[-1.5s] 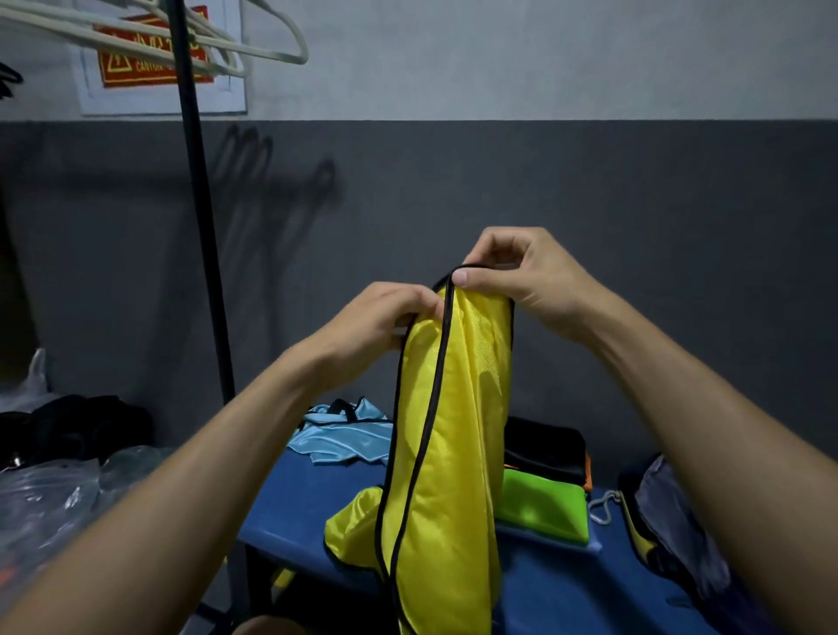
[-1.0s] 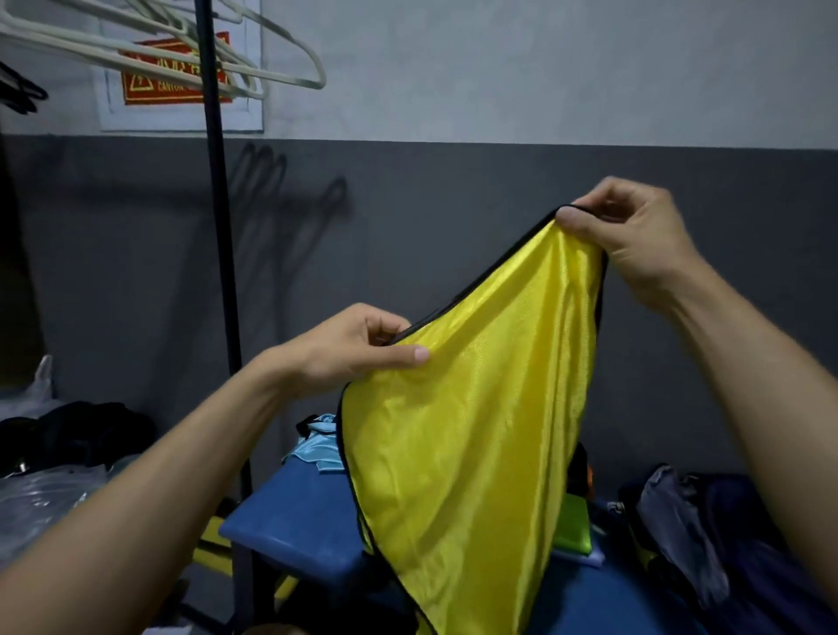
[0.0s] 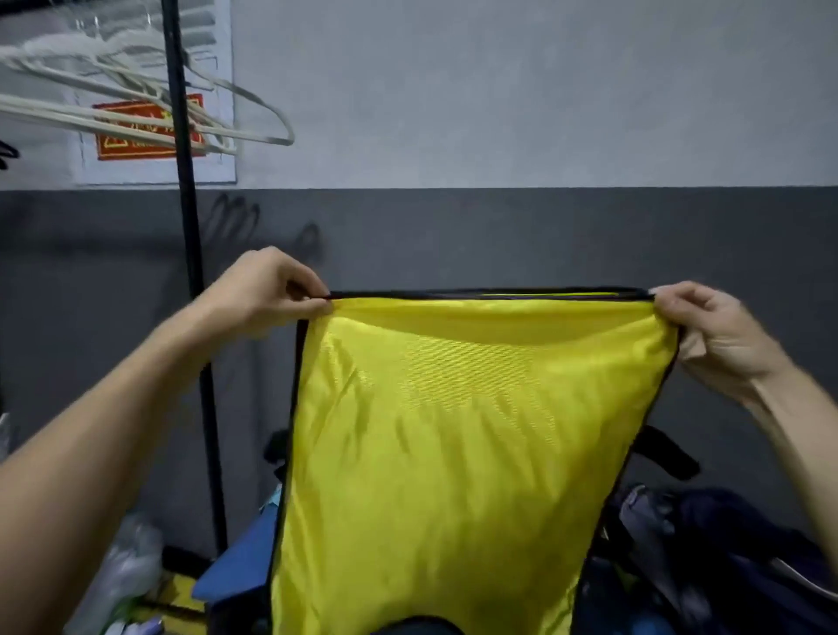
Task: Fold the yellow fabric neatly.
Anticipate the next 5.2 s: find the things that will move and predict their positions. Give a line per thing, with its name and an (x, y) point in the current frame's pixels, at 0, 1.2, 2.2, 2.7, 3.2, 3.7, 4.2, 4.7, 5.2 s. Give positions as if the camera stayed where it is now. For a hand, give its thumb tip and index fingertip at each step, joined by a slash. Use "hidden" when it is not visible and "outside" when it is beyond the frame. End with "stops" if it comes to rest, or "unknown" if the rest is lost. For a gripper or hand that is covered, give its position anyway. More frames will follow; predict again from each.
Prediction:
yellow fabric vest with black trim: (458, 471) (458, 484) (488, 494) (510, 500) (486, 514) (467, 512) (472, 551) (487, 565) (548, 536)
left hand: (331, 308)/(325, 305) (356, 290)/(357, 280) (355, 328)/(367, 321) (373, 345)/(366, 347) (361, 349)/(358, 352) (347, 361)/(346, 370) (467, 384)/(472, 388) (458, 382)/(488, 380) (513, 435)/(500, 387)
right hand: (664, 302)/(656, 302) (634, 382)/(623, 375) (649, 354)/(628, 353) (657, 336)/(650, 343) (594, 372)/(589, 365) (601, 385)/(588, 371) (480, 386)/(480, 377) (489, 388)/(487, 370) (565, 377)/(533, 352)

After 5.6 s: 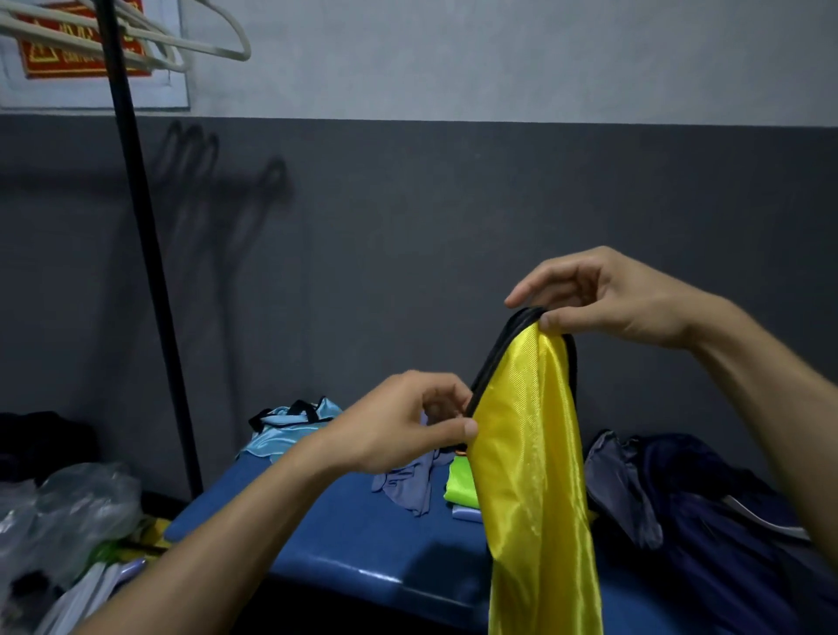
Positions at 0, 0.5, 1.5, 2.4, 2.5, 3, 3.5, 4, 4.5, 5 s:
yellow fabric vest with black trim: (537, 484) (493, 488) (492, 498) (473, 507) (471, 506) (488, 516) (484, 524) (487, 509) (474, 512) (449, 487)
left hand: (480, 425)/(465, 430) (438, 410)/(430, 378) (433, 402)/(394, 383) (411, 386)/(419, 362) (412, 388)/(420, 364) (421, 428)/(419, 400) (445, 457)/(455, 406) (432, 438)/(414, 433) (410, 455)/(397, 434) (416, 377)/(399, 340)
right hand: (544, 326)/(517, 306) (531, 348)/(513, 331) (537, 366)/(522, 347) (532, 388)/(513, 370) (528, 396)/(510, 378) (522, 390)/(502, 375) (511, 403)/(484, 390) (530, 377)/(503, 366) (516, 383)/(499, 368) (538, 370)/(520, 346)

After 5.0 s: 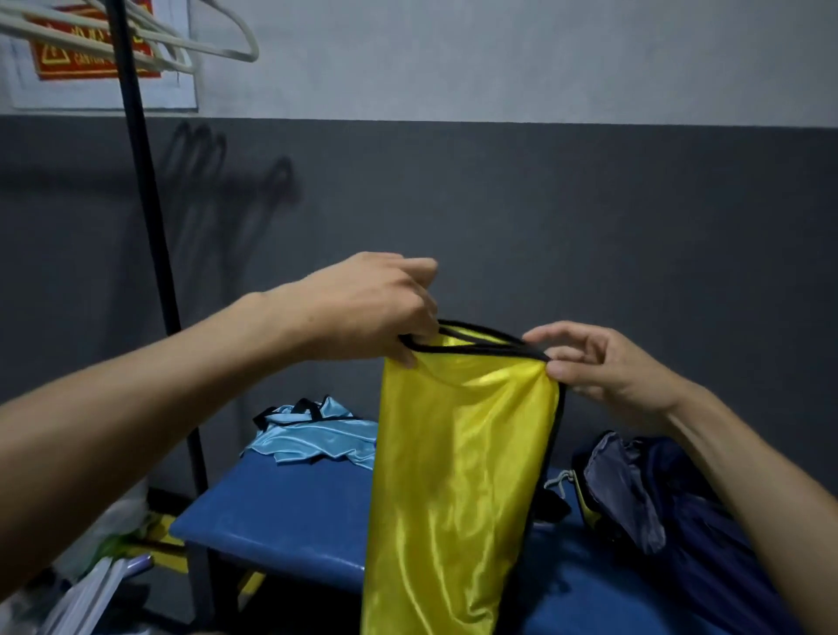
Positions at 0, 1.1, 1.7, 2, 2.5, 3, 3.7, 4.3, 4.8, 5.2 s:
yellow fabric vest with black trim: (452, 484) (475, 473) (656, 422) (486, 484) (360, 533) (383, 516) (382, 513) (404, 510) (409, 516) (406, 519)
left hand: (420, 376)/(402, 339) (531, 265)/(487, 255) (515, 201)/(499, 239) (351, 376)/(341, 399) (242, 454)/(226, 468) (358, 477)/(355, 464) (555, 613)/(561, 555) (572, 497)/(568, 502) (588, 510)/(580, 510) (582, 520)/(583, 507)
right hand: (540, 370)/(523, 346) (576, 313)/(568, 315) (563, 188)/(566, 182) (408, 368)/(398, 363) (311, 431)/(305, 423) (380, 434)/(372, 427) (575, 535)/(600, 563) (573, 505)/(573, 513) (595, 523)/(587, 497) (578, 536)/(585, 503)

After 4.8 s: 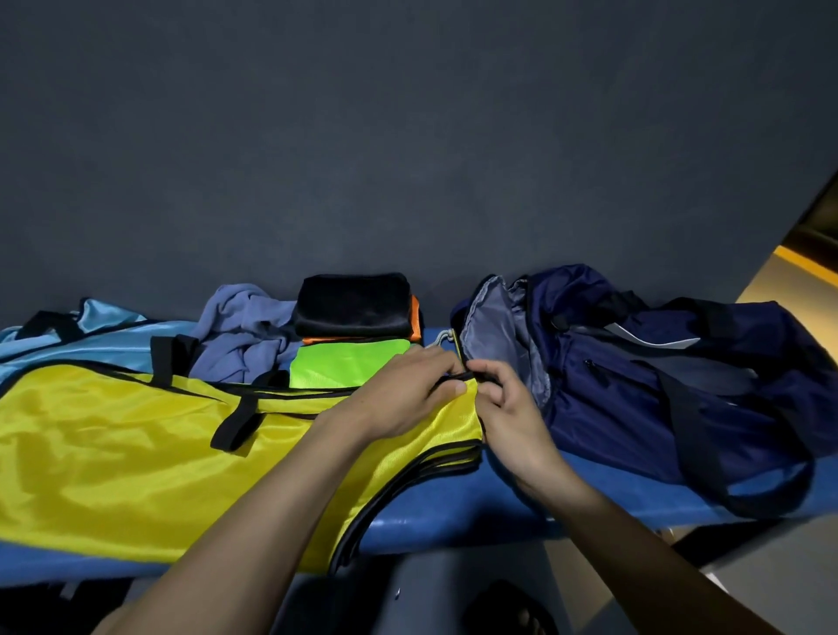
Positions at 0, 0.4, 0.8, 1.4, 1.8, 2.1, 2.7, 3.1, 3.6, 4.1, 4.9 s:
yellow fabric vest with black trim: (209, 465) (211, 467) (180, 468) (239, 498) (232, 484) (239, 479) (232, 481) (223, 479) (231, 490) (223, 505) (114, 520)
left hand: (465, 385)/(456, 388) (459, 398)/(460, 382) (360, 454)/(363, 453) (266, 457)/(268, 433) (271, 393)/(267, 393) (280, 378)/(267, 391) (186, 393)/(171, 376) (175, 344)/(168, 355) (260, 420)/(264, 413) (289, 452)/(296, 413) (254, 444)/(271, 419)
right hand: (475, 395)/(464, 367) (456, 414)/(463, 372) (442, 393)/(449, 375) (457, 428)/(457, 418) (461, 431)/(460, 424) (468, 426)/(462, 428) (470, 421)/(462, 421) (471, 425)/(462, 418) (469, 427)/(463, 417) (483, 416)/(477, 404) (169, 348)/(176, 325)

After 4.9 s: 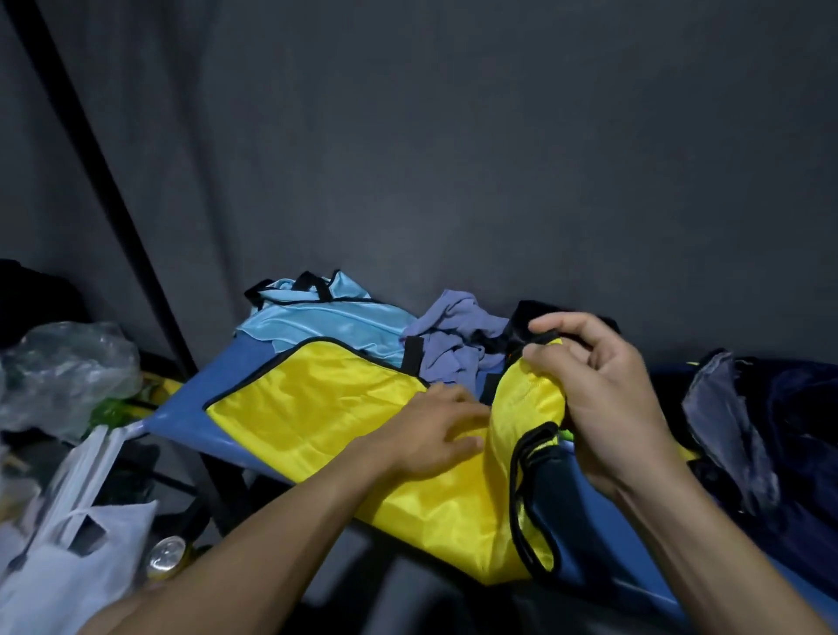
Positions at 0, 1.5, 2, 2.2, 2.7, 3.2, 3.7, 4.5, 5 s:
yellow fabric vest with black trim: (399, 465) (355, 431) (354, 437) (354, 433) (354, 432) (359, 432) (357, 426) (347, 429) (347, 428)
left hand: (483, 440)/(492, 421) (308, 320)/(285, 345) (297, 324)/(278, 352) (299, 325)/(279, 354) (300, 327)/(279, 354) (302, 327)/(283, 352) (293, 319)/(276, 347) (317, 321)/(306, 306) (378, 450)/(382, 392)
right hand: (520, 350)/(527, 332) (386, 357)/(387, 363) (402, 383)/(412, 384) (423, 381)/(412, 374) (455, 376)/(451, 364) (432, 352)/(442, 355) (404, 338)/(418, 339) (443, 392)/(450, 403) (429, 417)/(449, 443)

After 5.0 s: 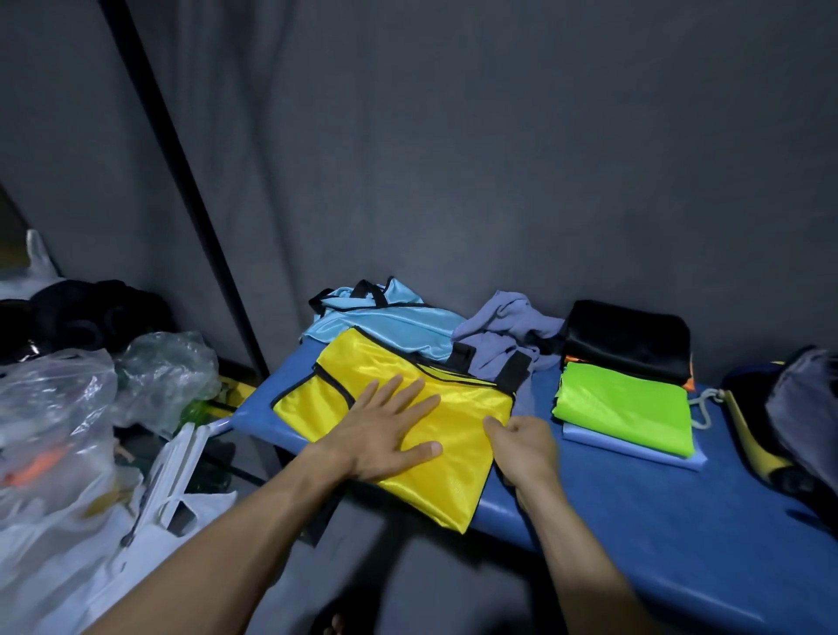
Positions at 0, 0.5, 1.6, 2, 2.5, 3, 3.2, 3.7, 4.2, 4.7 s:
yellow fabric vest with black trim: (406, 426) (438, 461) (370, 422) (367, 413) (368, 418) (375, 420) (373, 423) (380, 400) (467, 386) (439, 411)
left hand: (436, 447)/(438, 392) (469, 437)/(461, 388) (351, 364)/(361, 385) (341, 366)/(336, 383) (337, 367)/(336, 387) (352, 375)/(347, 393) (351, 377)/(345, 392) (370, 386)/(373, 411) (426, 356)/(410, 324) (412, 325)/(408, 353)
right hand: (485, 416)/(506, 442) (535, 428)/(551, 469) (328, 393)/(351, 354) (333, 495)/(342, 444) (383, 500)/(393, 487) (402, 492)/(393, 490) (393, 523)/(377, 485) (401, 411)/(413, 423) (505, 285)/(518, 325) (483, 361)/(486, 362)

